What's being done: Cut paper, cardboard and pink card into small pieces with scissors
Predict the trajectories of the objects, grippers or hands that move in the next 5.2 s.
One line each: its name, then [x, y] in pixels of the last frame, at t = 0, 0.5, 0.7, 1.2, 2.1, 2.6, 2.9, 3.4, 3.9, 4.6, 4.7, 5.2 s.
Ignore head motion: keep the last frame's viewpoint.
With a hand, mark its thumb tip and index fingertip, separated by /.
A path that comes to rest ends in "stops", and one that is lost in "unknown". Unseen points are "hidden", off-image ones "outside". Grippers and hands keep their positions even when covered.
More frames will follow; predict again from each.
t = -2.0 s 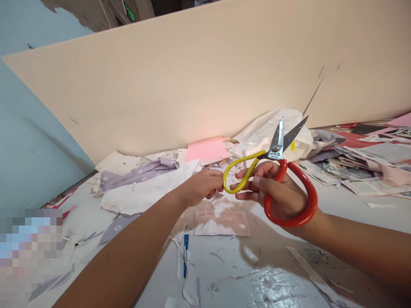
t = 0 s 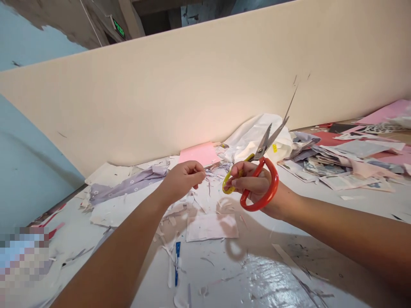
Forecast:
scissors with red and yellow handles: [259, 163] [235, 169] [235, 167] [229, 174] [229, 183] [225, 184] [213, 167] [192, 152] [220, 138] [253, 121] [254, 121] [223, 129]
white fabric sheet with X mark: [128, 207] [128, 207] [128, 207] [128, 207] [162, 193] [154, 191] [149, 198] [157, 187] [194, 190] [200, 189] [202, 185] [184, 203]
small white paper piece: hidden hidden hidden hidden hidden hidden hidden hidden hidden hidden [187, 171] [185, 164]
left hand: [204, 176]/[202, 179] [214, 182]/[206, 188] [208, 188]/[214, 182] [197, 184]/[209, 178] [164, 171]/[165, 171] [159, 165]/[163, 154] [161, 181]/[172, 168] [166, 152]/[164, 144] [183, 183]/[184, 176] [198, 179]/[197, 178] [191, 173]/[190, 173] [188, 164]/[184, 161]
right hand: [233, 185]/[235, 175] [226, 182]/[224, 181] [228, 182]/[226, 180] [231, 190]/[231, 189] [236, 193]/[236, 193] [225, 197]/[233, 188] [207, 188]/[207, 167] [190, 165]/[191, 148] unknown

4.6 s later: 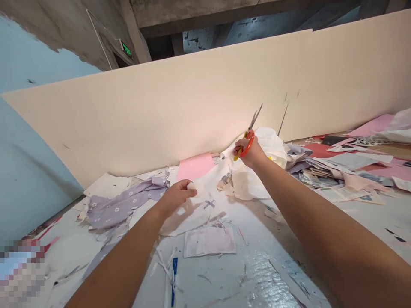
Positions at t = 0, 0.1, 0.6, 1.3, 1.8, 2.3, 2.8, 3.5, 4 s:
scissors with red and yellow handles: [248, 136] [249, 135] [219, 144] [200, 165] [199, 177] [191, 183] stops
white fabric sheet with X mark: [198, 201] [200, 197] [181, 216] stops
small white paper piece: hidden [186, 183] [184, 176] [186, 180] [162, 165] stops
left hand: [197, 191]/[195, 190] [190, 185]/[189, 185] [186, 176]/[183, 173] [190, 181]/[186, 177] [166, 166]/[160, 166] stops
right hand: [235, 143]/[242, 137] [240, 146]/[247, 135] [209, 149]/[215, 142] [195, 175]/[195, 164] [189, 182]/[200, 176] [185, 192]/[193, 186] stops

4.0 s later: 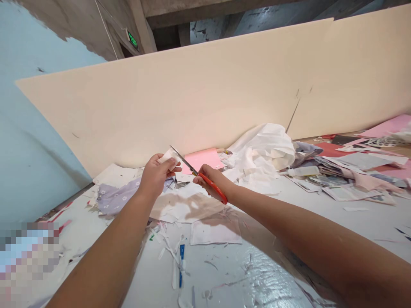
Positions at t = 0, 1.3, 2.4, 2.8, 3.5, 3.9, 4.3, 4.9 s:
scissors with red and yellow handles: [198, 175] [205, 163] [201, 167] [206, 162] [202, 166] [205, 165] [209, 161] [197, 179]
small white paper piece: [171, 156] [182, 168] [196, 180] [194, 174] [193, 182] [195, 183] [180, 164] [173, 155]
left hand: [176, 159]/[168, 158] [185, 168]/[180, 166] [194, 172]/[192, 173] [193, 170]/[189, 171] [194, 177]/[191, 177] [195, 179]/[189, 178] [184, 166]/[178, 166] [175, 156]/[169, 158]
right hand: [194, 181]/[202, 179] [199, 160]/[206, 164] [195, 176]/[202, 167] [197, 172]/[206, 162] [197, 177]/[204, 166] [198, 177]/[205, 166] [199, 159]/[206, 161] [190, 181]/[195, 179]

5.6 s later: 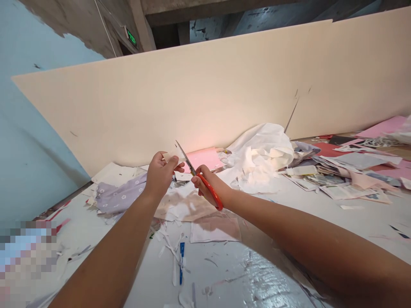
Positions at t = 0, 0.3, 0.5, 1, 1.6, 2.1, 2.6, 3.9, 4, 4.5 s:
scissors with red and yellow handles: [197, 175] [197, 175] [197, 174] [197, 175] [198, 176] [206, 164] [206, 161] [196, 176] stops
small white paper piece: [175, 157] [175, 156] [174, 156] [173, 155] [173, 154] [180, 159] [192, 170] [169, 150] stops
left hand: [178, 156]/[173, 156] [178, 155]/[172, 157] [178, 155]/[172, 157] [177, 155]/[173, 157] [177, 154]/[172, 156] [184, 159]/[180, 160] [196, 173]/[194, 171] [174, 155]/[170, 154] stops
right hand: [191, 177]/[197, 179] [190, 177]/[197, 179] [190, 179]/[197, 179] [191, 180]/[198, 180] [192, 181]/[198, 179] [200, 167]/[205, 167] [195, 171]/[206, 161] [190, 179]/[194, 176] stops

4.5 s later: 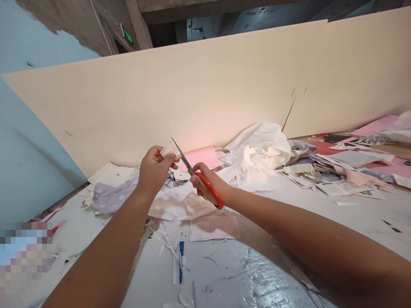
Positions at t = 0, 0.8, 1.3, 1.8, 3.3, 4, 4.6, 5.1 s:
left hand: [174, 154]/[170, 155] [169, 150]/[168, 153] stops
right hand: [190, 177]/[193, 175] [188, 179]/[193, 178] [189, 181]/[192, 180] [184, 185]/[190, 180] [186, 181]/[191, 181] [188, 180]/[191, 182] unknown

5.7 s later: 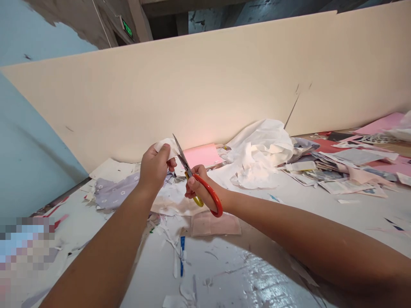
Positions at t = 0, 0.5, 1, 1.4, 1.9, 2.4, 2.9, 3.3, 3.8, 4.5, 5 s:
scissors with red and yellow handles: [192, 175] [192, 173] [192, 172] [191, 173] [192, 174] [193, 173] [196, 170] [196, 172] [194, 172] [212, 177] [227, 190]
small white paper piece: [168, 147] [172, 149] [174, 151] [173, 152] [174, 153] [175, 153] [181, 154] [178, 155] [167, 149] [176, 152] [215, 182]
left hand: [169, 146]/[171, 155] [174, 148]/[174, 156] [177, 149]/[178, 158] [177, 149]/[177, 158] [177, 148]/[178, 156] [178, 149]/[179, 156] [177, 148]/[178, 156] [174, 149]/[176, 155] [166, 147]/[168, 153] [178, 152]/[177, 151] [210, 181]/[209, 182]
right hand: [188, 177]/[192, 177] [191, 174]/[193, 177] [191, 173]/[193, 177] [188, 175]/[193, 178] [189, 174]/[195, 179] [190, 174]/[195, 180] [192, 171]/[198, 176] [191, 175]/[197, 176] [192, 171]/[195, 177] [207, 183]/[213, 174] [223, 192]/[219, 182]

